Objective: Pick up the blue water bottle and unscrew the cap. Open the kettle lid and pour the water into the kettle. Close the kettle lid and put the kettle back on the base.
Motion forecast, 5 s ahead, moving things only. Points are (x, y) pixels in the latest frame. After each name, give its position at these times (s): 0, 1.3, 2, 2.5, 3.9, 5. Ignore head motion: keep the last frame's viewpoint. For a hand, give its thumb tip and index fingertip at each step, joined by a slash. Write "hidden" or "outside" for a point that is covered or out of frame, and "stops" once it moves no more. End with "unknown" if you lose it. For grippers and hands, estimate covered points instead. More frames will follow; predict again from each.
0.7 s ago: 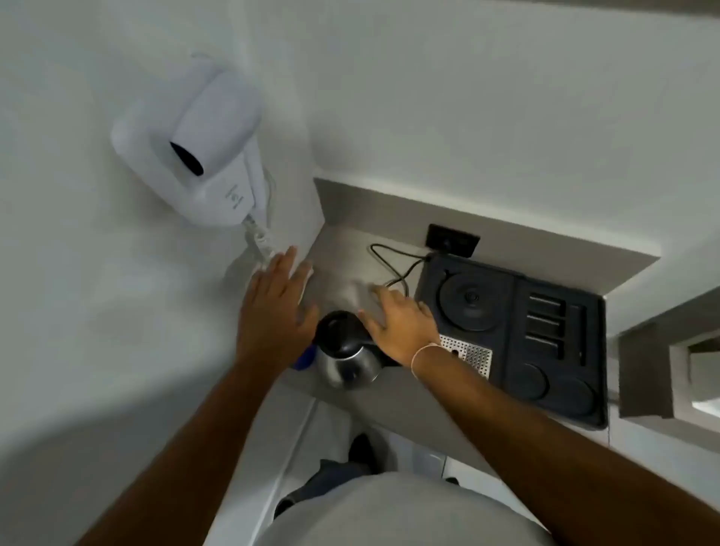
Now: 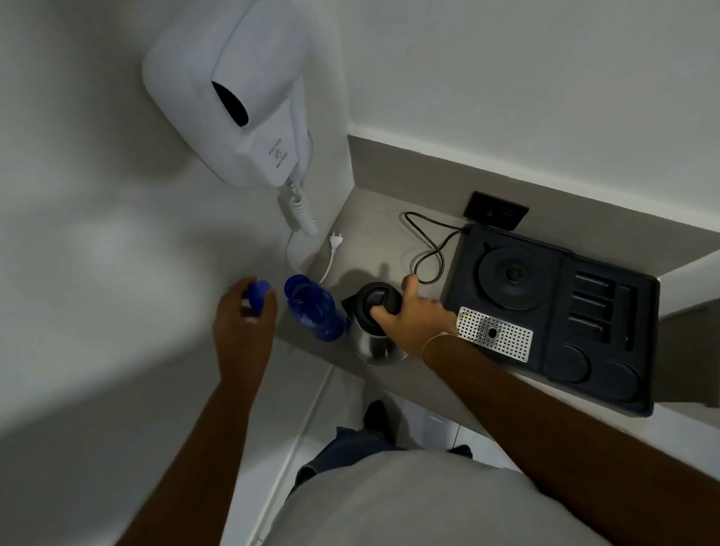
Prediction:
blue water bottle: (316, 310) (320, 291) (320, 344) (319, 360) (327, 327) (324, 316)
blue bottle cap: (259, 296) hidden hidden (307, 313) hidden hidden
left hand: (271, 293)/(257, 280) (344, 315)/(316, 272) (329, 375)/(322, 313) (331, 389)/(323, 329) (346, 352)/(331, 298) (307, 339)/(311, 313)
right hand: (375, 306)/(403, 294) (410, 308)/(424, 308) (412, 309)/(424, 310) (411, 307)/(424, 309) (411, 310)/(422, 311) (370, 314)/(405, 292)

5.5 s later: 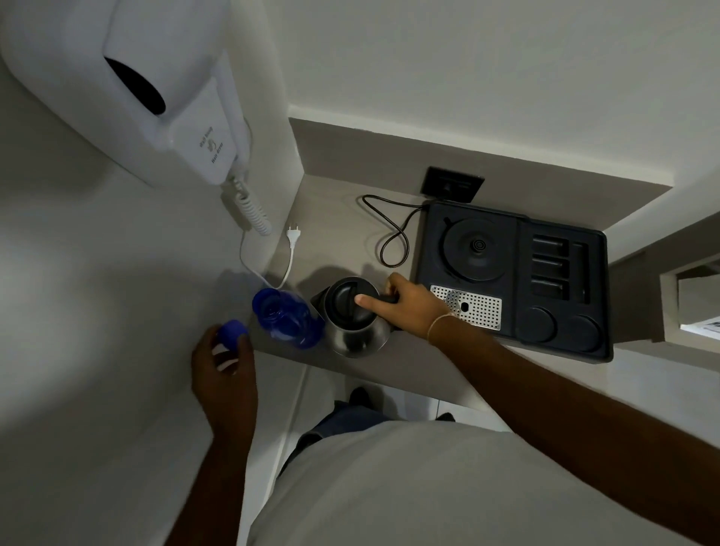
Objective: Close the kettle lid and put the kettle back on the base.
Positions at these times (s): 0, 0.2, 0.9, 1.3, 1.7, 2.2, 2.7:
blue bottle cap: (232, 334) (250, 311) (266, 302) stops
steel kettle with black lid: (356, 317) (357, 318) (358, 317) (367, 321) (461, 230) (503, 224) (498, 231)
left hand: (244, 340)/(220, 327) (262, 325)/(239, 296) (284, 309)/(265, 281) (301, 315)/(308, 248) (353, 287)/(363, 215) (448, 258)/(460, 189) (447, 247)/(466, 180)
right hand: (357, 298)/(389, 301) (357, 296)/(384, 311) (369, 282)/(397, 321) (404, 294)/(412, 320) (526, 220)/(525, 236) (561, 200)/(560, 217) (558, 195)/(554, 214)

